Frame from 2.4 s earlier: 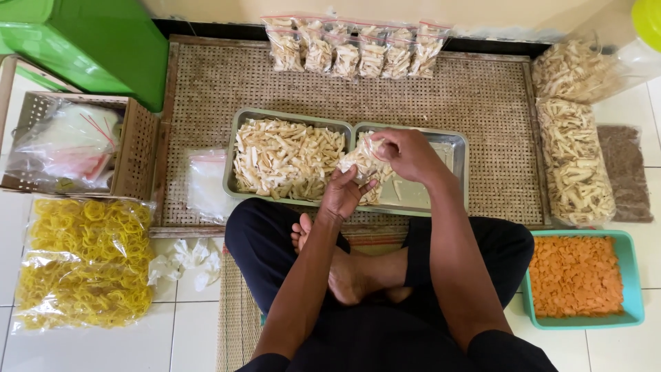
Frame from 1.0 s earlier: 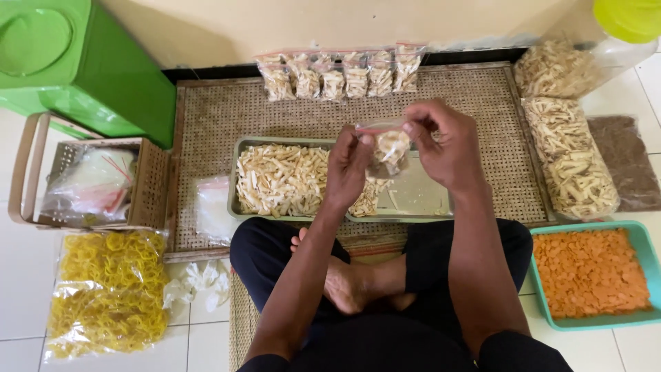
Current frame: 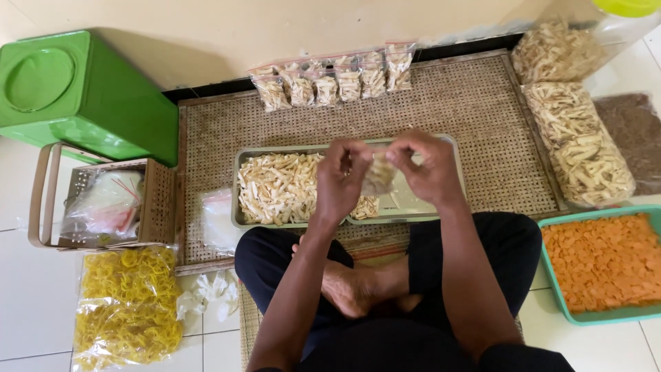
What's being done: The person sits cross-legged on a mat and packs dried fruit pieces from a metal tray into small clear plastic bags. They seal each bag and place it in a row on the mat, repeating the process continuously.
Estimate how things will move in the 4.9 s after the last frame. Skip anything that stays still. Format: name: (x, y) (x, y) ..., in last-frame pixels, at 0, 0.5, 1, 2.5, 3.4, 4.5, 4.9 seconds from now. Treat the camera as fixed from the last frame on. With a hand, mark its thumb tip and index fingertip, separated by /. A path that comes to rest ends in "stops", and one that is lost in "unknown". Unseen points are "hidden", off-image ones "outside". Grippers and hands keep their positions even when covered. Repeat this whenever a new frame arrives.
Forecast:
small clear zip bag filled with dried fruit: (378, 172) (368, 187) (364, 169) (403, 89) stops
left hand: (368, 152)/(368, 151) (362, 168)/(362, 171) (350, 143)/(348, 141) (335, 142)/(312, 119) (321, 194)/(324, 192) (249, 246)/(240, 242) (247, 244)/(241, 241)
right hand: (393, 153)/(391, 159) (374, 172)/(370, 168) (370, 163)/(368, 156) (399, 82)/(430, 74) (390, 191)/(394, 200) (221, 212)/(216, 200) (218, 201)/(216, 202)

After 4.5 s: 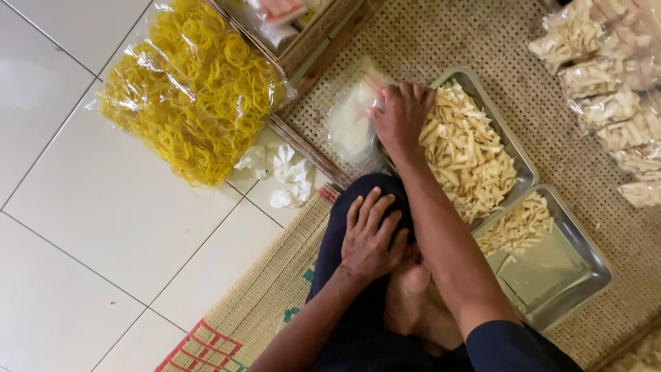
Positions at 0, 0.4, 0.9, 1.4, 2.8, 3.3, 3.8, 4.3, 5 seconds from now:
small clear zip bag: (353, 112) (355, 110) (359, 109) (369, 100) (523, 278) (529, 279) (504, 296) (515, 300) (510, 284)
left hand: (407, 229)/(401, 214) (407, 225)/(402, 212) (412, 226)/(407, 219) (414, 228)/(408, 220) (511, 265)/(515, 242) (544, 299)/(531, 293) (512, 291)/(505, 291) (511, 322)/(571, 293) (489, 283)/(534, 280)
right hand: (373, 112)/(386, 98) (384, 98)/(382, 96) (380, 104)/(385, 99) (397, 86)/(396, 89) (539, 293)/(546, 282) (508, 284)/(514, 290) (517, 288)/(518, 292) (520, 295)/(521, 293) (502, 280)/(526, 277)

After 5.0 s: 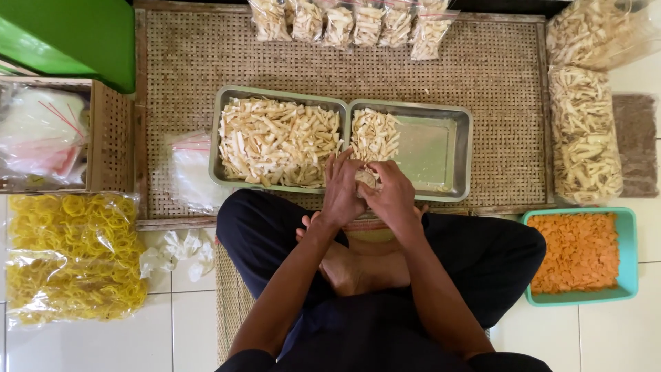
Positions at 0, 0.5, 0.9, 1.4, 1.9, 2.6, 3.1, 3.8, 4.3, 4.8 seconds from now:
left hand: (359, 192)/(365, 164) (364, 182)/(354, 160) (359, 183)/(352, 161) (362, 182)/(355, 159) (366, 183)/(356, 157) (362, 181)/(350, 157) stops
right hand: (358, 183)/(368, 167) (376, 162)/(378, 160) (361, 180)/(374, 174) (381, 169)/(381, 167) (369, 179)/(366, 178) (363, 187)/(378, 180) (380, 175)/(379, 172) (373, 169)/(370, 166) (376, 161)/(383, 158) (368, 184)/(371, 183)

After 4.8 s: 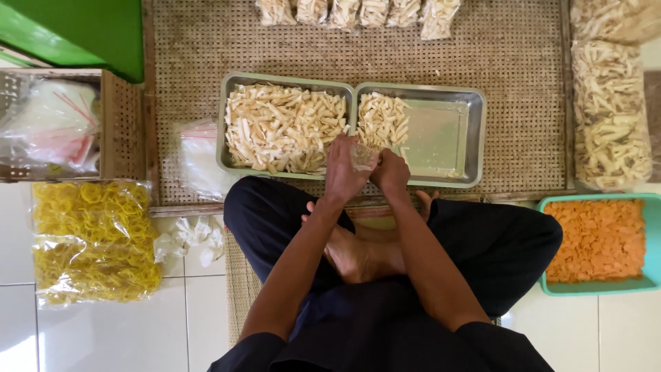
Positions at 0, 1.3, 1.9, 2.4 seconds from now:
right hand: (376, 169)/(380, 167) (388, 151)/(387, 148) (378, 141)/(377, 140) (372, 168)/(380, 170)

